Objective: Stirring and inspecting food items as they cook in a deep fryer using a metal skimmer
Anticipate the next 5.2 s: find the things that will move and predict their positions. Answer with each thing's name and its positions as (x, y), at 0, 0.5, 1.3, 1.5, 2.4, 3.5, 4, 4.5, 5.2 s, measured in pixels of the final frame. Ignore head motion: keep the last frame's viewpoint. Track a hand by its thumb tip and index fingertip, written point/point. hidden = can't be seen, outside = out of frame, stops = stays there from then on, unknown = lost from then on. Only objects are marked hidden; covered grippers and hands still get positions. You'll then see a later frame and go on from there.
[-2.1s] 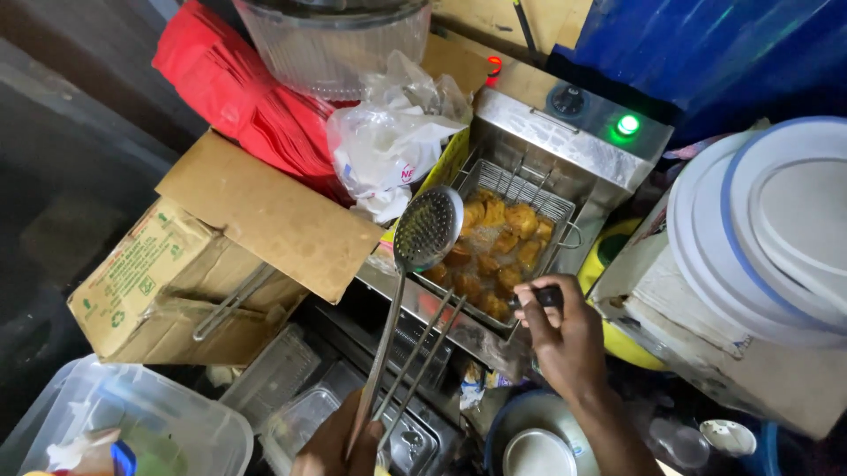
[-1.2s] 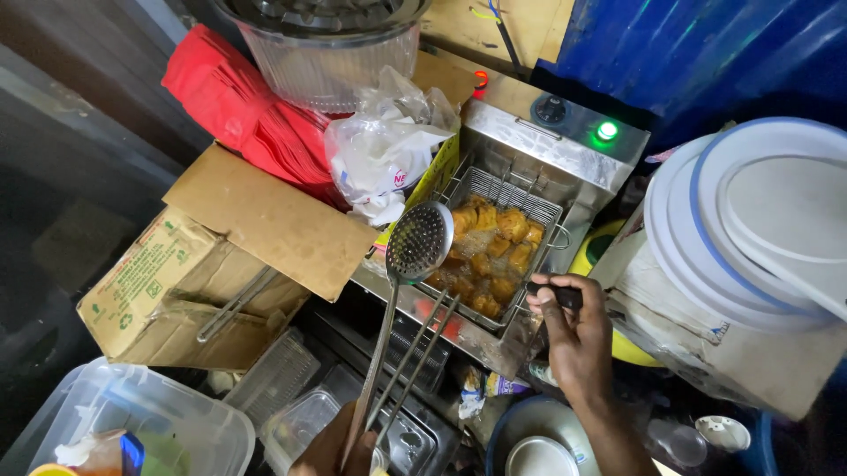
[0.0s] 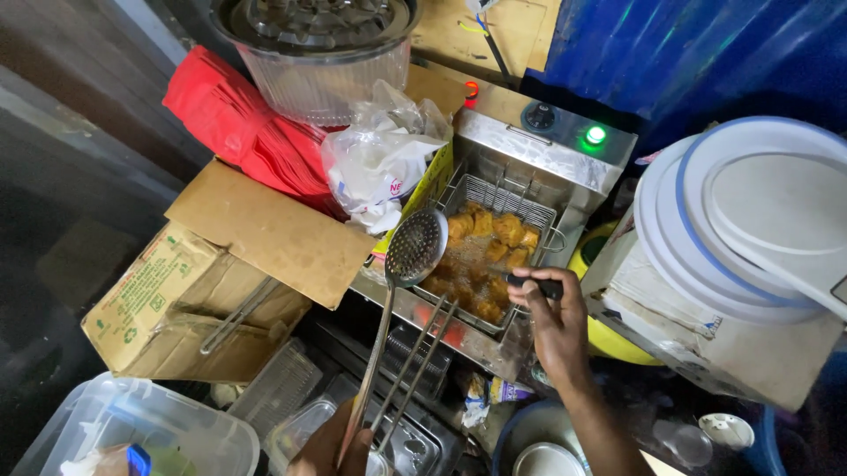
perforated metal skimmer: (390, 294) (394, 292) (392, 293) (392, 295) (383, 303) (391, 300) (400, 291) (420, 286) (439, 271)
black-handled knife: (512, 279) (529, 282) (500, 201) (501, 211) (515, 243) (522, 209) (529, 238) (514, 275) (538, 260)
left hand: (365, 424)/(359, 394) (368, 419)/(367, 390) (369, 422)/(369, 390) (367, 424)/(378, 407) (362, 434)/(366, 406) (367, 428)/(373, 404) (373, 415)/(367, 382) (392, 365)/(396, 338) (419, 333)/(405, 358)
right hand: (528, 286)/(532, 275) (544, 286)/(556, 272) (510, 194)/(516, 187) (513, 198)/(512, 195) (534, 223)/(540, 218) (541, 175)/(545, 176) (542, 214)/(552, 212) (526, 276)/(528, 270) (554, 277)/(559, 266)

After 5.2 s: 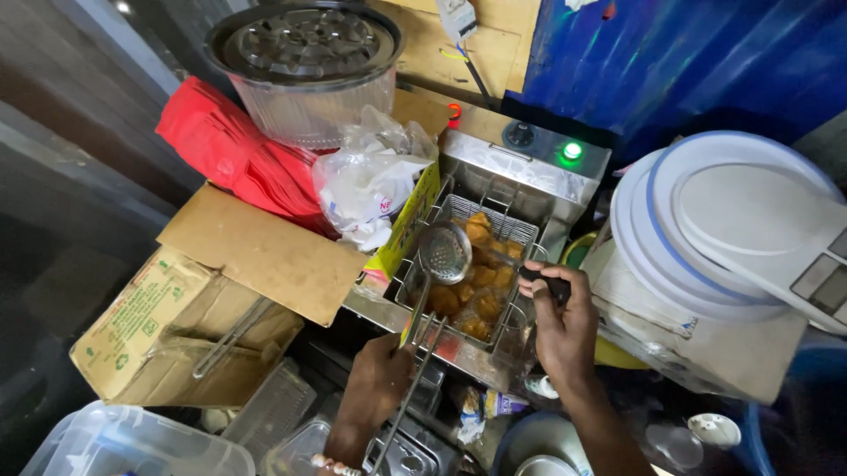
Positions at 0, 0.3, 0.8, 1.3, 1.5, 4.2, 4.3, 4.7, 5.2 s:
perforated metal skimmer: (427, 284) (433, 294) (444, 294) (454, 299) (454, 302) (410, 331) (410, 330) (413, 325) (433, 302)
black-handled knife: (521, 270) (531, 251) (522, 239) (506, 233) (509, 239) (526, 272) (526, 284) (528, 268) (521, 296)
golden fried food piece: hidden hidden (469, 234) (459, 239) (444, 265) (415, 272) (416, 271) (420, 265) (440, 245)
left hand: (410, 346)/(398, 371) (418, 357)/(427, 368) (437, 324)/(447, 333) (461, 340)/(477, 348) (459, 349)/(468, 347) (383, 459)/(398, 432) unknown
right hand: (538, 285)/(542, 275) (538, 260)/(546, 250) (531, 240)/(539, 232) (524, 223)/(528, 219) (528, 225)/(530, 221) (533, 283)/(539, 269) (532, 290)/(537, 279) (532, 291)/(537, 271) (522, 301)/(526, 288)

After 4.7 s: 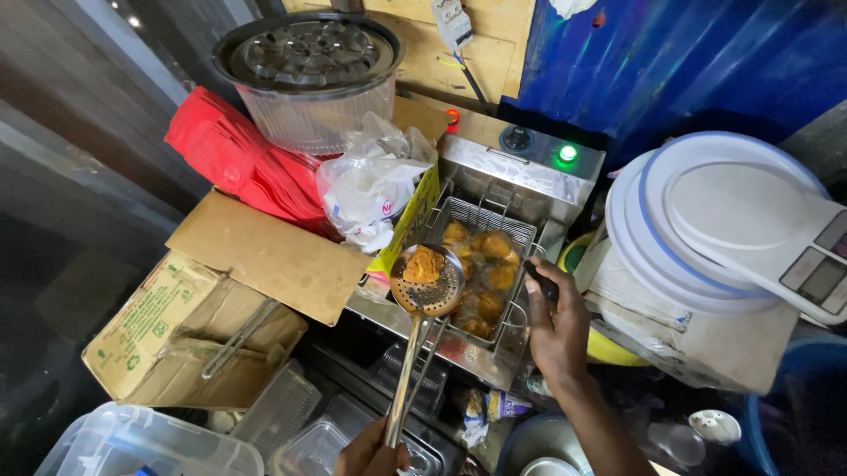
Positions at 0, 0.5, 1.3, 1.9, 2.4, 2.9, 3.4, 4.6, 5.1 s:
perforated metal skimmer: (417, 324) (436, 301) (421, 315) stops
black-handled knife: (528, 266) (521, 293) (530, 273) (514, 280) (510, 283) (506, 260) (485, 318) (487, 338) (522, 280)
golden fried food piece: (422, 266) (441, 245) (429, 255) stops
left hand: (389, 446)/(415, 433) (424, 419)/(423, 427) (406, 432)/(407, 449) (395, 436)/(413, 440) (396, 435)/(409, 443) (400, 435)/(415, 444) (406, 434)/(415, 444) (403, 423)/(418, 426) (401, 420)/(415, 425)
right hand: (532, 288)/(537, 269) (522, 299)/(526, 286) (532, 274)/(541, 264) (513, 283)/(516, 276) (508, 294)/(512, 279) (509, 275)/(509, 260) (487, 326)/(491, 314) (490, 343)/(490, 328) (522, 310)/(520, 294)

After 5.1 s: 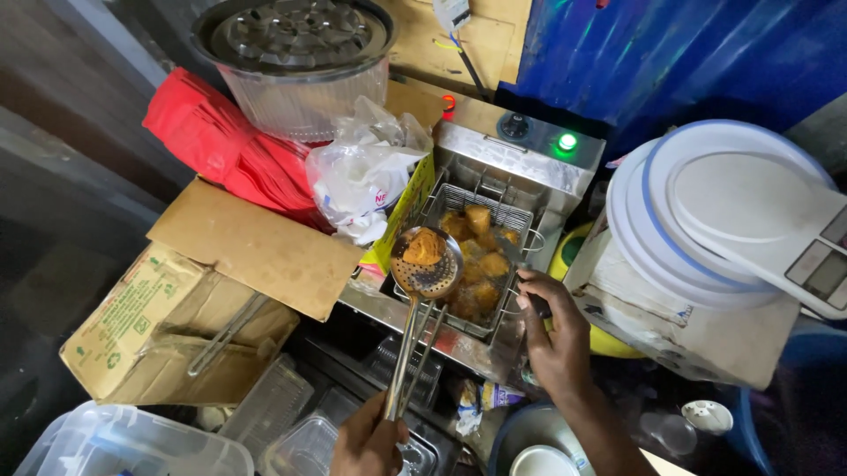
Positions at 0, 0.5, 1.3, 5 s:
perforated metal skimmer: (414, 305) (456, 304) (415, 309) hidden
black-handled knife: (521, 271) (531, 271) (506, 247) hidden
golden fried food piece: (422, 249) (463, 248) (422, 251) hidden
left hand: (398, 415)/(412, 419) (449, 408)/(458, 412) (396, 424)/(413, 422) unknown
right hand: (522, 302)/(519, 286) (534, 287)/(536, 273) (515, 245)/(516, 239) unknown

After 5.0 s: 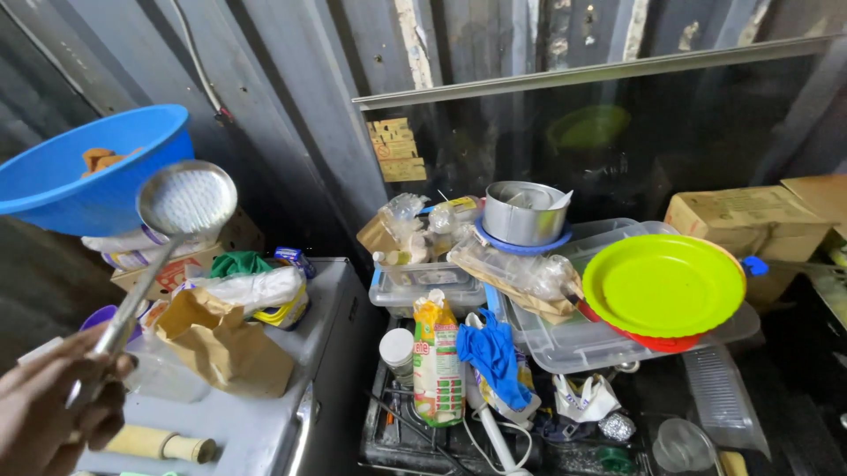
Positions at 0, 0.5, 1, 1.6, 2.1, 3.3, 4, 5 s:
perforated metal skimmer: (167, 251) (517, 295) outside outside outside outside outside outside

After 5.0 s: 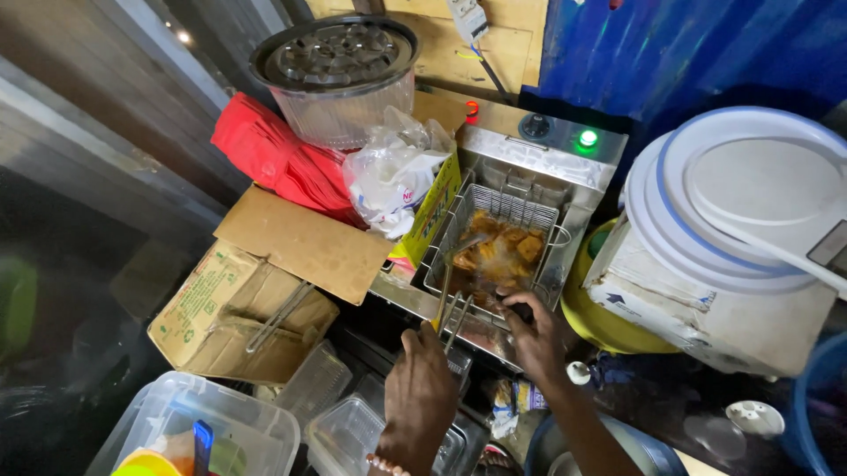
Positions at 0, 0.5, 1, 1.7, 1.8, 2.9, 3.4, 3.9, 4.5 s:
perforated metal skimmer: (449, 272) (466, 266) (463, 294) (454, 277) (450, 274) (450, 267) (453, 286) (489, 304) (488, 300)
black-handled knife: (503, 300) (561, 277) (542, 284) (573, 278) (557, 292) (502, 304) (544, 280) (557, 234) (544, 222)
golden fried food piece: hidden hidden hidden (485, 241) (478, 237) (483, 226) (476, 247) (499, 263) (483, 269)
golden fried food piece: hidden hidden hidden hidden hidden hidden (512, 227) (512, 227) (492, 246)
left hand: (432, 371)/(427, 332) (448, 340)/(444, 309) (460, 351)/(465, 359) (432, 340)/(435, 366) (427, 340)/(431, 365) (413, 340)/(430, 341) (440, 350)/(448, 366) (494, 366)/(507, 377) (502, 365)/(508, 371)
right hand: (505, 316)/(502, 307) (569, 295)/(569, 291) (547, 297)/(545, 291) (585, 293)/(599, 272) (570, 296)/(577, 282) (507, 312)/(508, 300) (545, 290)/(551, 280) (559, 238)/(569, 232) (560, 210)/(567, 206)

